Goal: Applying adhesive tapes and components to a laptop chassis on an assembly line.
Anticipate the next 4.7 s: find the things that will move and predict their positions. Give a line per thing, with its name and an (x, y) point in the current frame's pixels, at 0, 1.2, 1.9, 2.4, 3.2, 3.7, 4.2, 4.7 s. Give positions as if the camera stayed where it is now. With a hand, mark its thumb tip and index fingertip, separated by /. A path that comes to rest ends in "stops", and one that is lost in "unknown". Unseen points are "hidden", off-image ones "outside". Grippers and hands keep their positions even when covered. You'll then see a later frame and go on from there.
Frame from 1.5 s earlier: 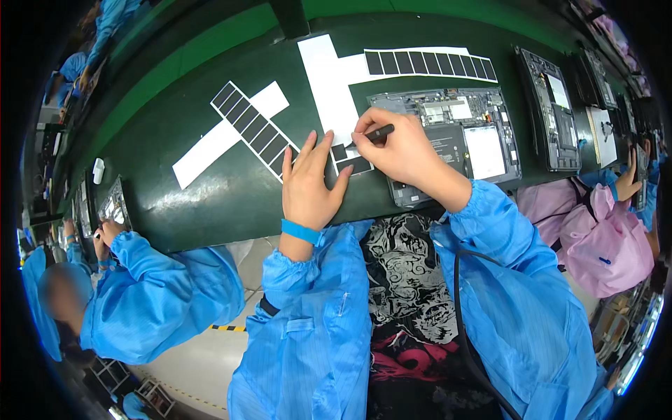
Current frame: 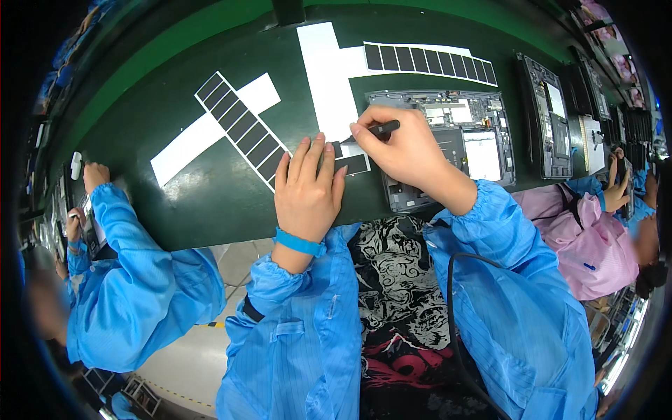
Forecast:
black tweezers: (374, 131) (463, 107) (461, 128) (480, 125) (464, 139) (469, 139) (460, 105) (458, 108)
small black tape piece: (350, 149) (420, 109) (409, 136) (411, 132) (408, 118) (414, 121) (412, 109) (415, 111)
left hand: (337, 170)/(331, 147) (369, 160)/(365, 138) (428, 147)/(423, 126) (414, 145)/(408, 137) (408, 129)/(419, 117) (410, 130)/(417, 119) (401, 140)/(397, 118) (400, 140)/(401, 114)
right hand: (356, 131)/(358, 133) (465, 99)/(454, 96) (471, 115)/(447, 119) (484, 113)/(464, 113) (472, 132)/(454, 126) (474, 129)/(456, 120) (455, 97)/(445, 97) (455, 100)/(447, 98)

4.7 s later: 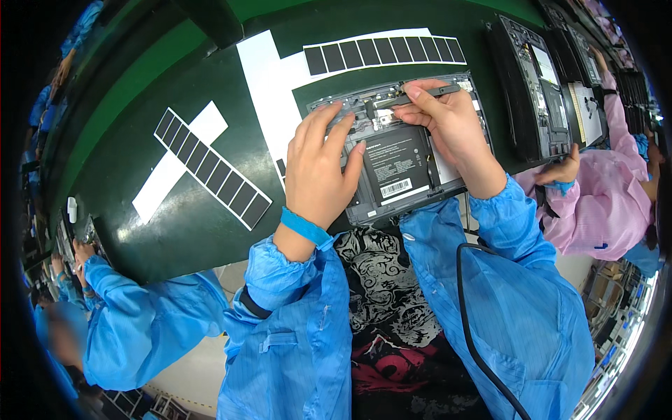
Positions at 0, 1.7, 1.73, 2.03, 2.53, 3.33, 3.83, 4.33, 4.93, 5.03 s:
black tweezers: (418, 97) (397, 127) (377, 134) (315, 140) (362, 122) (489, 85) (483, 89) stops
small black tape piece: (281, 167) (281, 167) (281, 167) (281, 167) (303, 146) (457, 88) (453, 98) (452, 98) (454, 99) hidden
left hand: (355, 145)/(350, 117) (327, 186)/(310, 150) (317, 193)/(300, 159) (319, 201)/(302, 170) (319, 200)/(304, 169) (453, 153)/(450, 114) (456, 161)/(457, 136) stops
right hand: (411, 88)/(405, 88) (411, 101)/(390, 114) (375, 117)/(365, 127) (300, 140)/(307, 138) (351, 112)/(343, 107) (487, 71)/(485, 71) (484, 76)/(487, 75) (484, 76)/(489, 79) (486, 78)/(493, 82) unknown

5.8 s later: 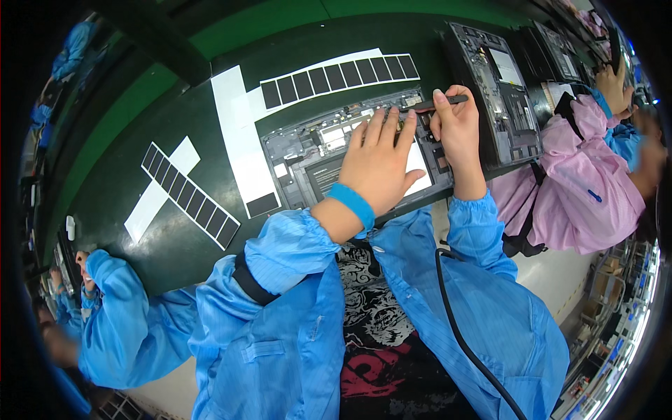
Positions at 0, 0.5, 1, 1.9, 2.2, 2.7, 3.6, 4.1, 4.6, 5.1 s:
black tweezers: (441, 102) (470, 93) (391, 74) (310, 59) (311, 58) (310, 57) (308, 60) (340, 41) (403, 99) (405, 97)
black tape piece: (271, 94) (271, 94) (271, 94) (271, 94) (271, 94) (271, 94) (270, 91) (283, 64) (347, 113) (356, 111)
left hand: (417, 167)/(410, 115) (426, 168)/(412, 112) (234, 188)/(233, 174) (281, 113)/(282, 95) (279, 112)/(280, 94) (278, 112)/(281, 94) (278, 106)/(281, 88) (277, 109)/(281, 91) (333, 114)/(324, 118) (347, 115)/(338, 120)
right hand: (436, 90)/(445, 93) (450, 86)/(447, 85) (386, 64)/(381, 67) (298, 55)/(302, 62) (300, 54)/(304, 61) (296, 59)/(299, 61) (299, 60)/(296, 58) (330, 36)/(325, 37) (404, 91)/(398, 87) (396, 92)/(392, 88)

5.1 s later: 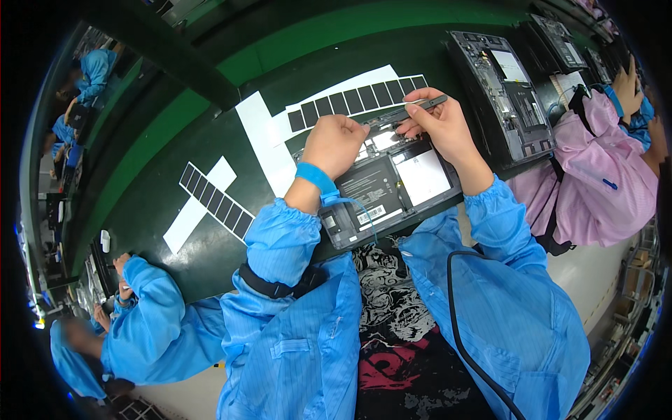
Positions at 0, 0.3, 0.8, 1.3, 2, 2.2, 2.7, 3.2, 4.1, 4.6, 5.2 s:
black tweezers: (417, 108) (411, 109) (414, 112) (413, 112) (411, 112) (411, 112) (483, 133) (474, 165) (224, 157) (580, 132) hidden
open laptop chassis: (378, 178) (378, 178) (378, 178) (378, 178) (378, 178) (378, 178) (378, 178) (378, 176) (181, 196) (179, 207) (179, 207)
left hand: (366, 130)/(359, 136) (366, 129)/(355, 135) (368, 129)/(359, 136) (373, 127)/(360, 136) (372, 126)/(349, 138) (374, 129)/(350, 139) (327, 146)/(316, 151) (338, 229)/(296, 191) (178, 230)/(156, 231) (431, 180)/(426, 149) (521, 121)/(470, 70)

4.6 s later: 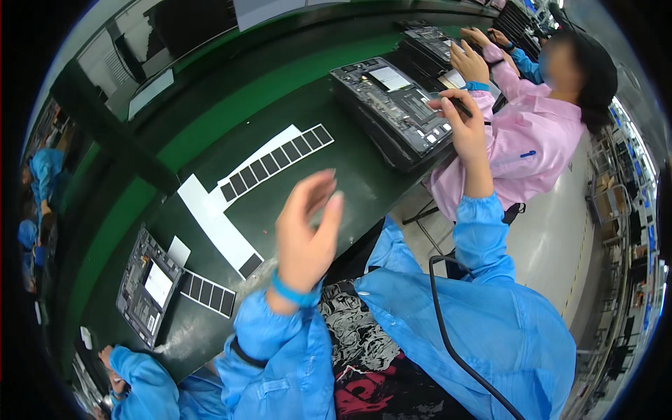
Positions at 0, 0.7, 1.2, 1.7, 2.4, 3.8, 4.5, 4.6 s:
black tweezers: (460, 107) hidden hidden hidden hidden (266, 246) (268, 250) (268, 252)
open laptop chassis: (394, 103) (387, 96) (274, 221) (291, 209) (288, 217) stops
left hand: (337, 200)/(327, 178) (398, 125)/(346, 105) (206, 236)/(213, 206) (255, 277)/(242, 256) (249, 282)/(236, 270) (263, 281)/(254, 273) stops
right hand: (440, 103)/(437, 96) (442, 104)/(439, 102) (329, 152)/(326, 146) (356, 159)/(352, 154) (371, 148)/(363, 142) (254, 249)/(260, 247) (259, 252)/(250, 244) (259, 252)/(245, 244)

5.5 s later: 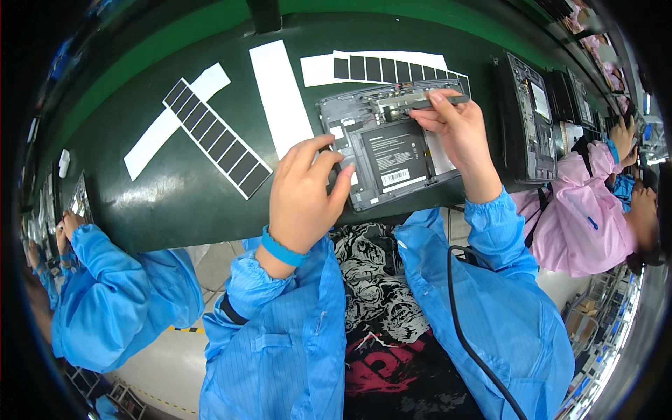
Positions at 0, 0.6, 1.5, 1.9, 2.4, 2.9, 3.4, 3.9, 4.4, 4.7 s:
black tweezers: (433, 103) (417, 95) (417, 96) (416, 97) (417, 96) (416, 97) (432, 90) (358, 158) (357, 166) (399, 135)
small black tape piece: (386, 109) (372, 111) (372, 110) (372, 108) (372, 108) hidden hidden hidden hidden hidden
small black tape piece: hidden hidden hidden hidden hidden hidden (312, 181) (312, 181) (313, 180) (364, 138)
right hand: (436, 93)/(426, 93) (416, 86)/(407, 88) (417, 86)/(409, 89) (416, 86)/(408, 88) (415, 86)/(407, 89) (414, 86)/(406, 91) (436, 81)/(425, 82) (340, 158)/(348, 160) (340, 163)/(335, 151) (422, 131)/(415, 124)

